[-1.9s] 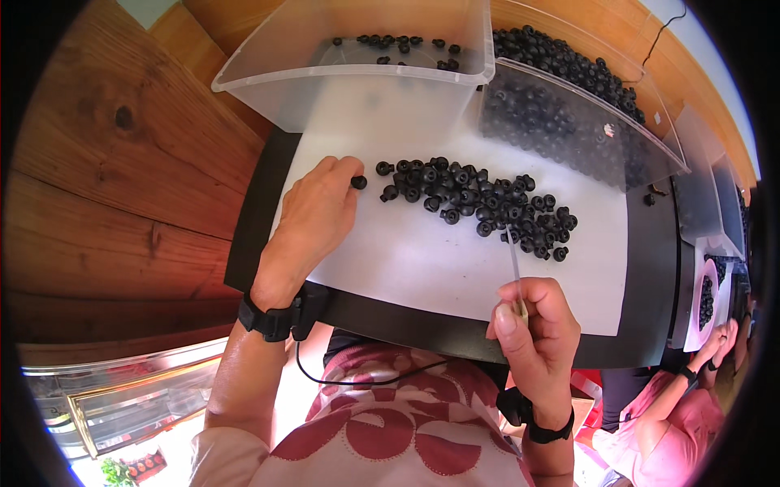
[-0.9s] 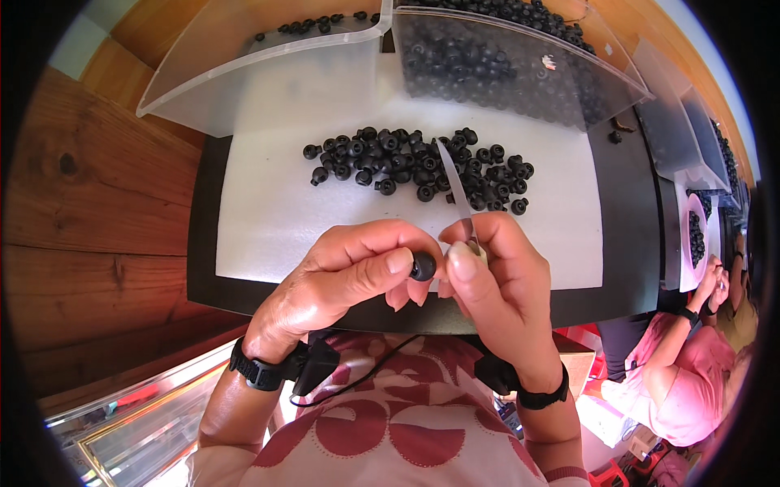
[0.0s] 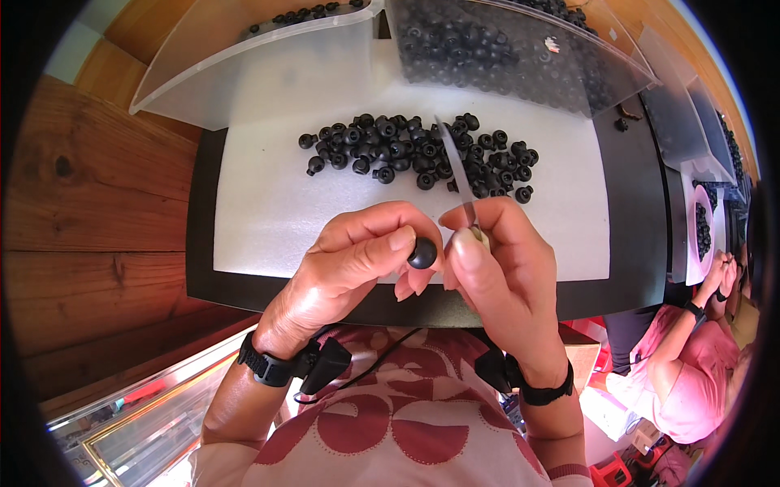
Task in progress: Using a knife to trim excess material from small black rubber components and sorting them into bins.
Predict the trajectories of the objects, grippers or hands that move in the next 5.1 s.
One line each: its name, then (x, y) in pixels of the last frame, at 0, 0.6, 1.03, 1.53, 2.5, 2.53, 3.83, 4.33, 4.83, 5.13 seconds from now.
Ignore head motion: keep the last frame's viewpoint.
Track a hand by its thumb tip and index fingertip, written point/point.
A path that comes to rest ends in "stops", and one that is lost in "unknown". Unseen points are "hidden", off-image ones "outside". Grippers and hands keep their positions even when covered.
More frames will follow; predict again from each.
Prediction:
small knife with pale handle: (470, 217) (445, 286) (443, 285) (469, 262) (453, 266) (450, 272) (443, 274) (460, 240) (440, 214) (493, 190)
small black rubber component: (422, 253) (400, 234) (400, 233) (398, 222) (407, 244) (404, 244) (407, 230) (408, 236) (411, 248) (326, 142)
left hand: (407, 225)/(435, 244) (371, 200)/(397, 248) (370, 201)/(399, 248) (369, 181)/(408, 227) (393, 201)/(413, 256) (389, 198)/(411, 253) (382, 202)/(405, 245) (386, 204)/(420, 238) (401, 221)/(419, 243) (287, 115)/(341, 145)
right hand: (454, 245)/(450, 234) (440, 312)/(458, 280) (440, 313)/(458, 279) (459, 287)/(475, 256) (452, 294)/(461, 263) (449, 298)/(460, 266) (440, 300)/(454, 270) (450, 266)/(462, 240) (423, 237)/(433, 228) (474, 224)/(474, 212)

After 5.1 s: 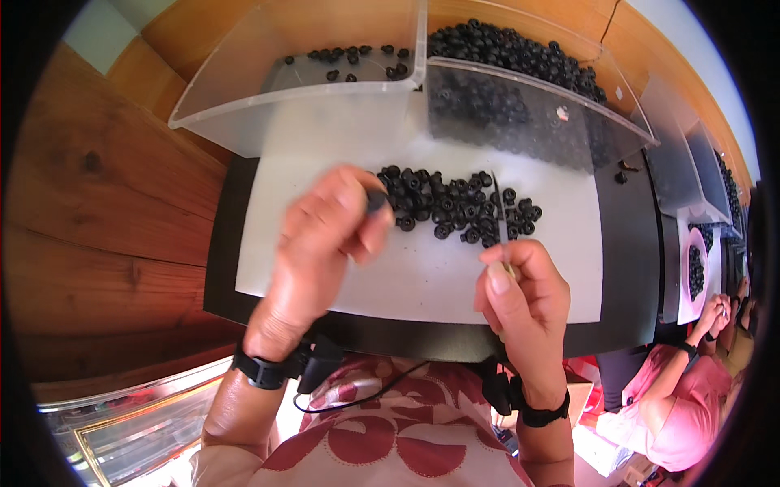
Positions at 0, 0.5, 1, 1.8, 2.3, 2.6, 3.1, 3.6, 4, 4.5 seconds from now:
small knife with pale handle: (503, 247) (509, 270) (486, 280) (473, 281) (462, 306) (461, 305) (457, 303) (489, 270) (464, 270) (485, 260)
small black rubber component: (347, 207) (347, 207) (347, 206) (433, 270) (440, 268) (440, 268) (435, 266) (435, 273) (446, 280) (441, 285)
left hand: (348, 175)/(384, 201) (281, 128)/(295, 121) (351, 215)/(340, 202) (421, 258)/(444, 264) (428, 252)/(448, 259) (425, 252)/(446, 258) (420, 254)/(441, 255) (423, 256)/(436, 258) (430, 265)/(434, 268) (425, 257)/(431, 258)
right hand: (486, 275)/(486, 264) (489, 301)/(494, 281) (470, 308)/(479, 288) (472, 301)/(475, 284) (461, 325)/(474, 300) (460, 324)/(474, 299) (457, 323)/(470, 299) (474, 297)/(484, 278) (441, 290)/(453, 273) (465, 276)/(464, 272)

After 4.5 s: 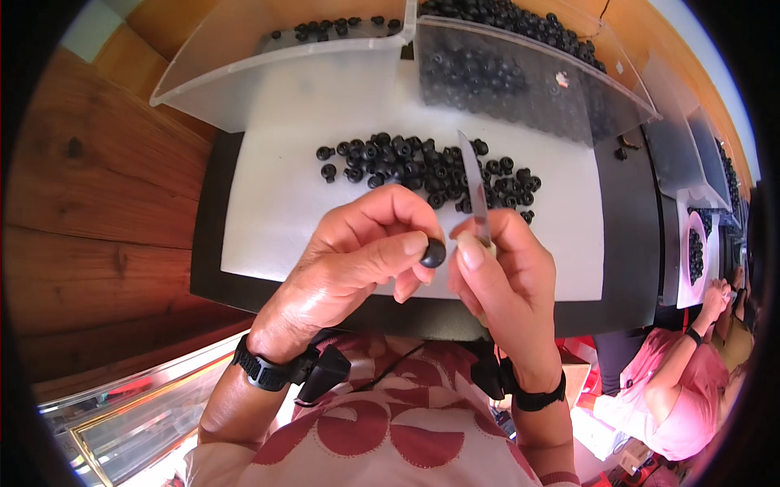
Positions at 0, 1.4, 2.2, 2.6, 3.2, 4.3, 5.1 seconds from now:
small knife with pale handle: (481, 226) (495, 200) (542, 237) (517, 242) (480, 240) (462, 275) (457, 279)
small black rubber component: (433, 253) (444, 233) hidden hidden hidden hidden hidden
small black rubber component: (328, 172) (328, 172) (328, 172) (346, 184) (376, 207) (437, 237) (431, 240)
left hand: (414, 222)/(422, 224) (429, 202)/(436, 211) (284, 134)/(297, 138) (327, 172)/(313, 173) (380, 213)/(378, 205) (419, 219)/(428, 220) (412, 220)/(418, 225)
right hand: (460, 244)/(459, 241) (457, 220)/(461, 218) (507, 252)/(508, 247) (484, 268)/(488, 255) (476, 256)/(473, 247) (463, 294)/(473, 273) (454, 301)/(471, 277)

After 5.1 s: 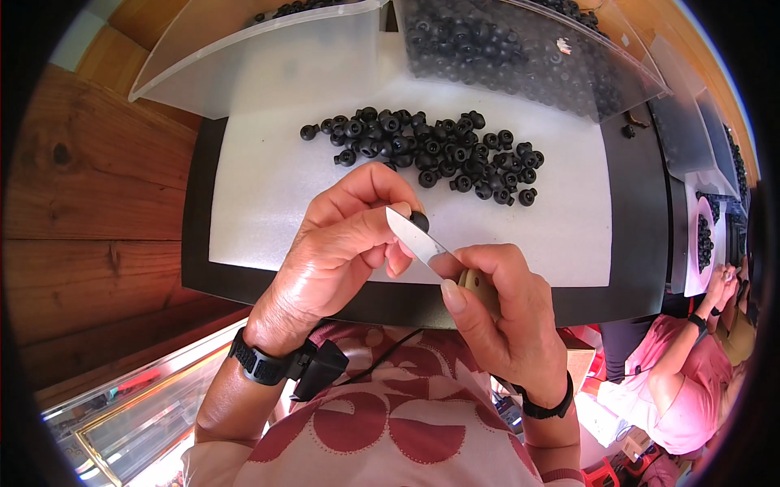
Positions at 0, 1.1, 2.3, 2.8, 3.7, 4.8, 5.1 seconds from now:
small knife with pale handle: (448, 265) (434, 263) (435, 256) (434, 250) hidden (447, 230) (465, 215)
small black rubber component: (418, 223) (399, 215) (401, 213) (401, 209) (403, 205) (407, 217) (414, 220)
left hand: (394, 200)/(403, 205) (374, 186)/(391, 196) (369, 189)/(394, 197) (369, 193)/(392, 195) (370, 195)/(391, 190) (381, 196)/(394, 198) (391, 201)/(405, 207)
right hand: (446, 290)/(464, 263) (426, 290)/(445, 251) (429, 282)/(450, 248) (431, 275)/(450, 247) unknown

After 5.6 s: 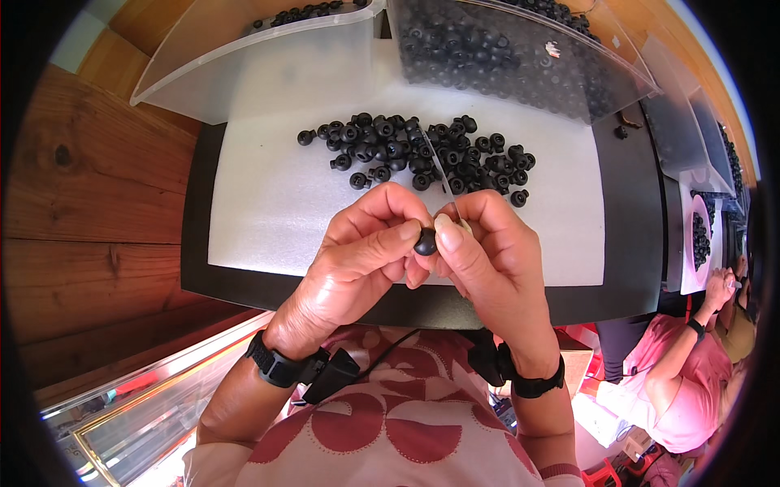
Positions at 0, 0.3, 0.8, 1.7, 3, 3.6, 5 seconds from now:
small knife with pale handle: (455, 209) (456, 210) (451, 216) (469, 206) (452, 248) stops
small black rubber component: (425, 241) (424, 244) (421, 246) (436, 233) (429, 212) stops
left hand: (406, 219)/(417, 225) (406, 216)/(416, 224) (409, 220)/(418, 226) (420, 209)/(429, 216) (405, 185)/(414, 198) (405, 192)/(416, 196) (398, 191)/(415, 195)
right hand: (440, 225)/(442, 229) (440, 231)/(443, 231) (430, 239)/(440, 228) (448, 226)/(449, 226) (448, 272)/(462, 245) (446, 266)/(462, 241) (444, 266)/(464, 239)

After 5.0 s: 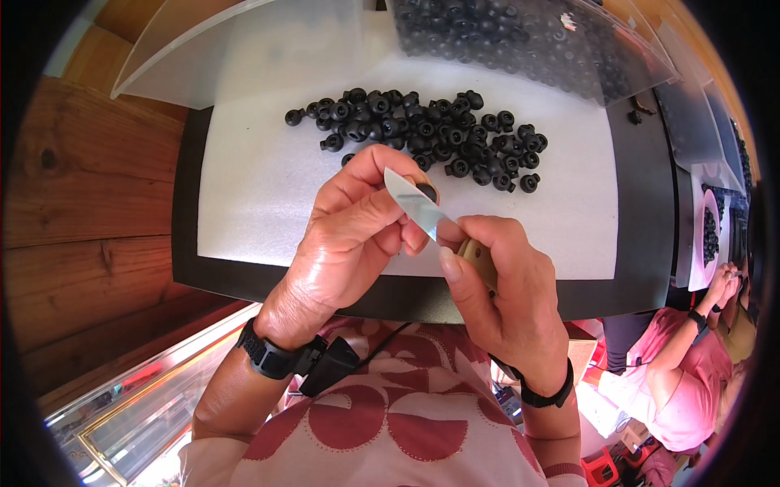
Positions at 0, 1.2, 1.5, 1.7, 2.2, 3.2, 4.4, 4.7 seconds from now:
small knife with pale handle: (452, 234) (478, 190) (472, 184) (476, 187) (454, 202) (444, 233) (454, 218) (450, 234)
small black rubber component: (425, 195) (434, 216) (433, 220) (434, 217) (376, 160) (402, 175) (409, 197) (418, 186)
left hand: (389, 175)/(411, 179) (413, 188)/(430, 191) (417, 191)/(427, 200) (421, 194)/(428, 200) (344, 133)/(368, 138) (372, 152)/(394, 154) (382, 161)/(406, 168) (380, 160)/(404, 167)
right hand: (444, 260)/(467, 230) (451, 197)/(455, 210) (441, 202)/(451, 207) (447, 208)/(451, 206) (442, 227)/(455, 204) (440, 262)/(462, 230) (447, 251)/(470, 223) (445, 257)/(466, 227)

